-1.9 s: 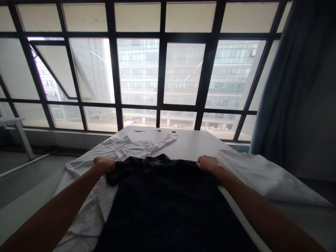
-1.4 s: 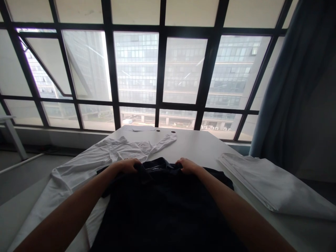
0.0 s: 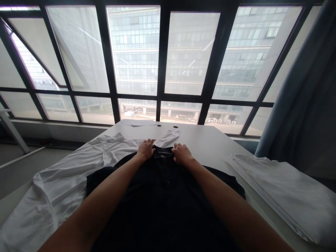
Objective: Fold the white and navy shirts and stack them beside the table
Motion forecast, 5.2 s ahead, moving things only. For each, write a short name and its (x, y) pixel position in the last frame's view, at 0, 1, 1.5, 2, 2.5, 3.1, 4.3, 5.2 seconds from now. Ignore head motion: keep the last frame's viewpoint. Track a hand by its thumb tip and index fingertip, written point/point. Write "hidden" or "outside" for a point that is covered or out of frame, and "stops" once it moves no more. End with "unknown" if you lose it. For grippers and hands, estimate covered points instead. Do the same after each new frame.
navy button-up shirt: (168, 209) (166, 209) (164, 207) (163, 202) (164, 204) stops
left hand: (154, 148)/(157, 141) (164, 159)/(164, 158) (165, 159)/(164, 158) (164, 160)/(164, 158) (165, 162)/(165, 159) (164, 163)/(166, 160) (166, 161)/(163, 157) (167, 162)/(163, 158)
right hand: (175, 157)/(173, 153) (168, 160)/(166, 159) (167, 163)/(165, 162) (167, 160)/(164, 159) (168, 160)/(164, 160) stops

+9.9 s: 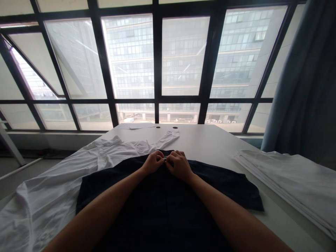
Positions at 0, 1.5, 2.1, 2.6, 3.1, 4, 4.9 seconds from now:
left hand: (165, 160)/(163, 158) (163, 166)/(165, 167) (168, 170)/(168, 172) (168, 172)/(167, 173) (172, 168)/(168, 171) (169, 168)/(168, 171) (172, 166)/(168, 170)
right hand: (166, 162)/(167, 162) (171, 165)/(168, 163) (169, 169)/(174, 170) (173, 174)/(174, 174) (172, 171)/(174, 169) (171, 170)/(171, 171) (167, 168)/(171, 171)

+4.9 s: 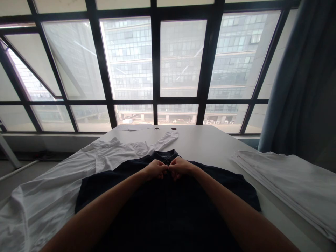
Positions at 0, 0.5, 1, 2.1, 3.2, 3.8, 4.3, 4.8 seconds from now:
navy button-up shirt: (166, 214) (167, 214) (166, 214) (167, 214) (169, 230) (170, 242) outside outside
right hand: (166, 170)/(170, 173) (164, 167)/(168, 172) (164, 172)/(169, 176) (168, 169)/(171, 172) (230, 181)/(240, 177) (241, 173)/(241, 169) (195, 199)/(191, 183) outside/(177, 216)

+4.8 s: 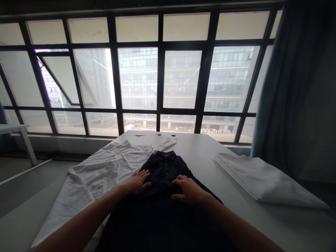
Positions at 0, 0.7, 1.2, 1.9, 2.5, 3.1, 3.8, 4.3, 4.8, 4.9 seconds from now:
navy button-up shirt: (165, 204) (166, 194) (166, 186) (167, 191) (174, 214) (180, 220) (195, 221) (175, 217) stops
left hand: (151, 183)/(152, 174) (156, 162)/(154, 158) (157, 155)/(155, 152) (159, 177)/(160, 169) (135, 192)/(132, 180) (136, 216)/(139, 194) (189, 245)/(192, 228) (163, 224)/(167, 202) (156, 241)/(165, 213) (158, 251)/(164, 224)
right hand: (173, 199)/(171, 183) (172, 171)/(175, 164) (173, 163)/(175, 157) (178, 164)/(181, 161) (210, 194)/(215, 193) unknown

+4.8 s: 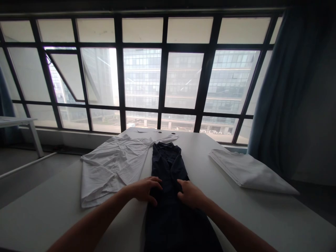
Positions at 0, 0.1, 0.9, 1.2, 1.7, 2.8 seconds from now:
left hand: (156, 208)/(163, 190) (157, 213)/(162, 197) (162, 247)/(163, 244) (166, 224)/(176, 200) (173, 209)/(175, 207) (172, 176)/(172, 167)
right hand: (178, 195)/(175, 180) (175, 195)/(173, 184) (173, 209)/(174, 204) (174, 199)/(175, 198) (179, 201)/(179, 203) (183, 243)/(180, 214)

